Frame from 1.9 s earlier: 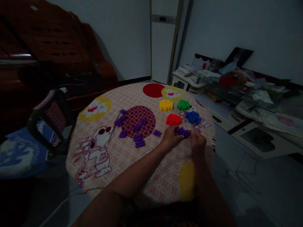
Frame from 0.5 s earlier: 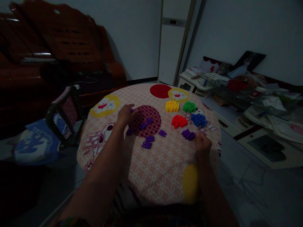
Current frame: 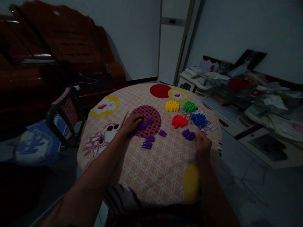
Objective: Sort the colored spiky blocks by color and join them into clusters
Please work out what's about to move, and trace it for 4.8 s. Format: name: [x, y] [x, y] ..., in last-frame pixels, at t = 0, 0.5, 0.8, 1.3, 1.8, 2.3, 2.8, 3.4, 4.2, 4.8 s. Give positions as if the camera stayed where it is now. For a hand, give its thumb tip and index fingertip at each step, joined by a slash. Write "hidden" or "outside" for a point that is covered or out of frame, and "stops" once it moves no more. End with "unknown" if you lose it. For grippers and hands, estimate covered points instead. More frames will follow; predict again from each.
purple spiky block: [149, 121] [158, 127] [159, 128] [167, 126] [180, 136] [180, 133] [181, 133] [181, 133] [183, 133] hidden
purple spiky block: [143, 127] [153, 128] stops
purple spiky block: [131, 134] [137, 140] [142, 144] stops
left hand: [141, 119]/[144, 118] [156, 129]/[159, 125] [156, 127]/[160, 125] [166, 128]/[168, 126] [181, 133]/[181, 132] [182, 138]/[182, 136] [178, 134]/[181, 135] [179, 137]/[182, 134] [184, 138]/[185, 135] [180, 136]/[181, 130]

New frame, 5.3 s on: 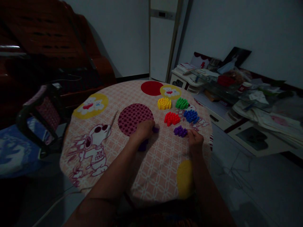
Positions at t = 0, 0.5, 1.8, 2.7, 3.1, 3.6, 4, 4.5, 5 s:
purple spiky block: [155, 130] [159, 129] [183, 145] [179, 134] [178, 134] hidden hidden hidden hidden
purple spiky block: [142, 128] [142, 128] [142, 128] [142, 128] [142, 128] [143, 125] [143, 123] [180, 137] [184, 138]
left hand: [150, 132]/[153, 129] [156, 132]/[158, 130] [179, 144]/[183, 141] [176, 138]/[177, 136] [176, 137]/[177, 134] [146, 120]/[144, 120] [147, 125]/[146, 126] [179, 140]/[178, 138] [183, 140]/[181, 141]
right hand: [189, 131]/[186, 134] [189, 131]/[186, 134] [189, 131]/[185, 133] [189, 131]/[185, 134] [188, 131]/[186, 134] [189, 131]/[186, 135] [189, 131]/[185, 133] [191, 131]/[187, 132] [185, 143]/[185, 138]

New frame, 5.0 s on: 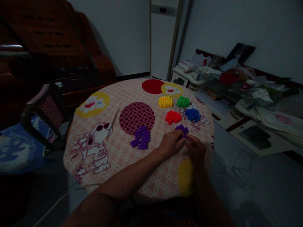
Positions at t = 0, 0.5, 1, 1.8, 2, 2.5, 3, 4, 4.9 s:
purple spiky block: [143, 129] [143, 129] [143, 128] [143, 125] [152, 122] [174, 130] [174, 130] hidden hidden
purple spiky block: [145, 134] [145, 134] [145, 134] [145, 134] [145, 134] [145, 134] [145, 134] [147, 133] [177, 141]
left hand: [184, 139]/[182, 139] [180, 132]/[179, 135] [145, 112]/[146, 114] [144, 128]/[144, 126] [153, 124]/[154, 122] [175, 136]/[177, 132] [177, 135]/[175, 132] [146, 139]/[149, 133] [181, 138]/[178, 138]
right hand: [186, 141]/[186, 137] [189, 141]/[188, 138] [188, 137]/[188, 135] [192, 138]/[190, 133] stops

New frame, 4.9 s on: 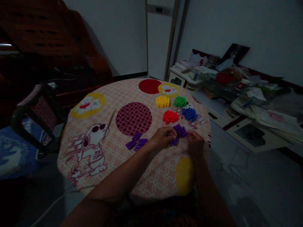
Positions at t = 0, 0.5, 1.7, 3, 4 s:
purple spiky block: [136, 136] [136, 136] [136, 136] [162, 133] [181, 138]
purple spiky block: [174, 141] [172, 130] [175, 133] hidden hidden
left hand: [178, 138]/[175, 138] [175, 135]/[172, 129] [177, 137]/[178, 137] [165, 130]/[165, 130] [182, 142]/[180, 140]

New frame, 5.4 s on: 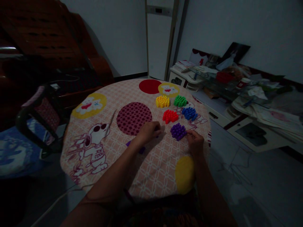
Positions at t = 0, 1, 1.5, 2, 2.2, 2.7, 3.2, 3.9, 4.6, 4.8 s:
purple spiky block: [142, 150] [142, 150] [142, 149] [146, 146] [161, 140] hidden hidden hidden hidden hidden
purple spiky block: [129, 143] [129, 143] [129, 143] [129, 143] [129, 143] [129, 143] [132, 144] [135, 144] [169, 125] [170, 123]
left hand: [159, 133]/[159, 133] [157, 135]/[160, 127] [140, 151]/[141, 147] [146, 150]/[146, 148] [160, 144]/[162, 143] [178, 140]/[177, 140] [153, 130]/[153, 129] [133, 146]/[135, 143] [169, 126]/[166, 127] [170, 127]/[167, 128]

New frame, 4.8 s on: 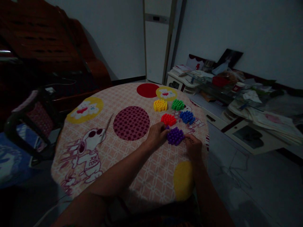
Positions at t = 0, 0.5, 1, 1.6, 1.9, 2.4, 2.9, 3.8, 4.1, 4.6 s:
red spiky block cluster: [169, 120] [169, 120] [169, 120] [168, 120] [150, 117] [137, 116] [137, 116] hidden hidden hidden
blue spiky block cluster: [187, 117] [187, 117] [187, 117] [184, 117] [159, 120] hidden hidden hidden hidden hidden
yellow spiky block cluster: [160, 105] [160, 105] [160, 105] [160, 105] [160, 105] [154, 105] [152, 106] [136, 115] stops
green spiky block cluster: [178, 105] [178, 105] [178, 105] [178, 105] [178, 105] [178, 105] [164, 111] [139, 118] [144, 121] [131, 127]
purple spiky block cluster: [175, 136] [175, 136] [175, 136] [177, 133] [152, 130] [137, 139] [137, 139] [150, 145] [133, 145] hidden
left hand: [168, 131]/[165, 132] [161, 126]/[159, 133] [159, 126]/[159, 128] [177, 140]/[182, 130] [144, 118]/[144, 111] [119, 111]/[118, 108] [123, 111]/[121, 108] [163, 130]/[163, 121] [157, 137]/[160, 131] [122, 114]/[126, 107]
right hand: [186, 139]/[183, 137] [186, 139]/[183, 137] [187, 137]/[184, 136] [188, 111]/[188, 110] [155, 111]/[154, 109] [155, 100]/[154, 98] [156, 101]/[157, 100] [174, 109]/[174, 108] [157, 112]/[154, 111] [132, 115]/[128, 113]

